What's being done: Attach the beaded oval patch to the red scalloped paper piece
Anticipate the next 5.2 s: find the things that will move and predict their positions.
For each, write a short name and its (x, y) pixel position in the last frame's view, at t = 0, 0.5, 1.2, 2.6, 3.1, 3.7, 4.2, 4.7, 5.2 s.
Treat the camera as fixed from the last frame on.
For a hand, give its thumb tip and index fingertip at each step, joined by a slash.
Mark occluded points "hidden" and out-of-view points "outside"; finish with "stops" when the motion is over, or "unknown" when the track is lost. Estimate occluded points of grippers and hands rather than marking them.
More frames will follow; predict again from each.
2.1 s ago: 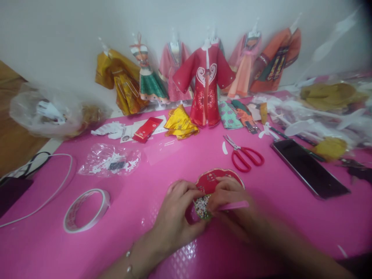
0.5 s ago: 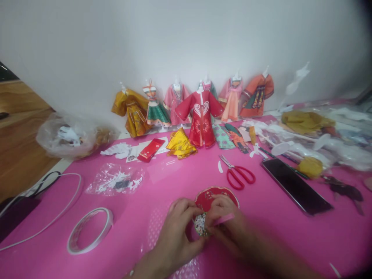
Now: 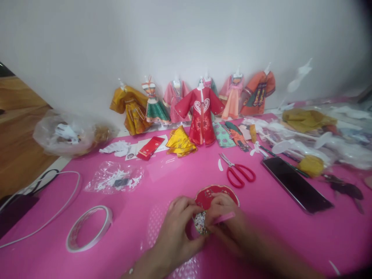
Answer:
green oval tray of beads: (202, 222) (203, 222) (203, 222) (205, 220) (195, 200) stops
pink picker pen: (221, 219) (222, 218) (223, 219) (229, 211) (224, 208) (219, 212) stops
left hand: (203, 232)/(205, 215) (205, 233)/(205, 214) (205, 232)/(207, 213) (206, 231)/(205, 211) (193, 207)/(190, 198) stops
right hand: (212, 223)/(211, 228) (212, 223)/(212, 228) (213, 223)/(212, 230) (216, 220)/(214, 220) (217, 219)/(214, 219) (214, 222)/(211, 223) stops

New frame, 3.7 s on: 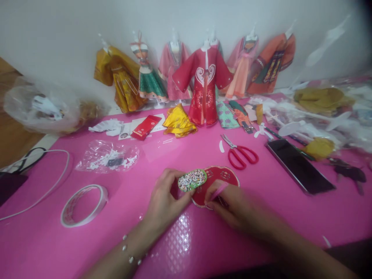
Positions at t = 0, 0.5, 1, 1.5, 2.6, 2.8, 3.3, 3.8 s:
green oval tray of beads: (192, 181) (193, 180) (193, 180) (193, 181) (198, 186) (203, 194) (204, 199) (203, 202)
pink picker pen: (217, 192) (216, 192) (215, 192) (215, 192) (246, 193) (247, 191) (228, 189) (227, 192)
left hand: (189, 187)/(187, 179) (190, 188)/(188, 179) (189, 188)/(188, 179) (190, 189)/(187, 179) (194, 195)/(193, 183) (197, 204)/(198, 187) (199, 210)/(199, 190) (204, 233)/(204, 205)
right hand: (212, 202)/(208, 203) (211, 202)/(208, 203) (211, 202)/(207, 203) (211, 202)/(207, 204) (227, 196)/(225, 193) (235, 192)/(228, 191) (213, 208)/(212, 186) (212, 213)/(211, 192)

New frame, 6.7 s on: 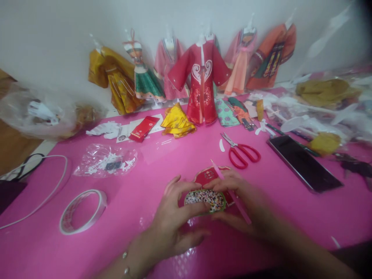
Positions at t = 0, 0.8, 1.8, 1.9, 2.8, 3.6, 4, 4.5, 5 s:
green oval tray of beads: (205, 201) (205, 203) (200, 196) (200, 197) (199, 198) (199, 198) (194, 187) (189, 183) (189, 184)
pink picker pen: (231, 191) (229, 191) (239, 200) (234, 197) (226, 201) (227, 201) (231, 192) (219, 194) (216, 196)
left hand: (208, 230)/(208, 207) (202, 213)/(202, 193) (199, 205)/(197, 187) (199, 206)/(197, 186) (200, 206)/(199, 187) (201, 205)/(199, 188) (194, 194)/(190, 182) (189, 188)/(185, 178) (189, 189)/(186, 177)
right hand: (214, 212)/(215, 194) (212, 214)/(212, 192) (219, 202)/(210, 202) (216, 203)/(210, 204) (213, 203)/(205, 204) (213, 203)/(207, 204) (217, 200)/(211, 198) (210, 206)/(207, 205) (210, 206)/(207, 206)

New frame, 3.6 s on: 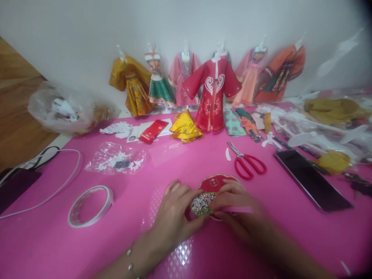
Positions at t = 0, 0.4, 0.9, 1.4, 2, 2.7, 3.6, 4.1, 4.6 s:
green oval tray of beads: (205, 204) (199, 193) (195, 188) (195, 189) (195, 189) (195, 189) (189, 180) (188, 177) (188, 177)
pink picker pen: (233, 209) (237, 200) (224, 201) (221, 203) (221, 203) (225, 200) (270, 224) hidden hidden
left hand: (206, 212)/(205, 194) (199, 200)/(196, 187) (194, 193)/(191, 182) (195, 194)/(192, 182) (195, 194)/(192, 183) (195, 194)/(192, 183) (190, 184)/(185, 175) (189, 181)/(184, 173) (188, 181)/(183, 171)
right hand: (219, 210)/(213, 211) (223, 207)/(217, 205) (215, 213)/(212, 212) (215, 213)/(212, 213) (214, 213)/(212, 213) (216, 210)/(214, 211) (237, 235)/(235, 241) unknown

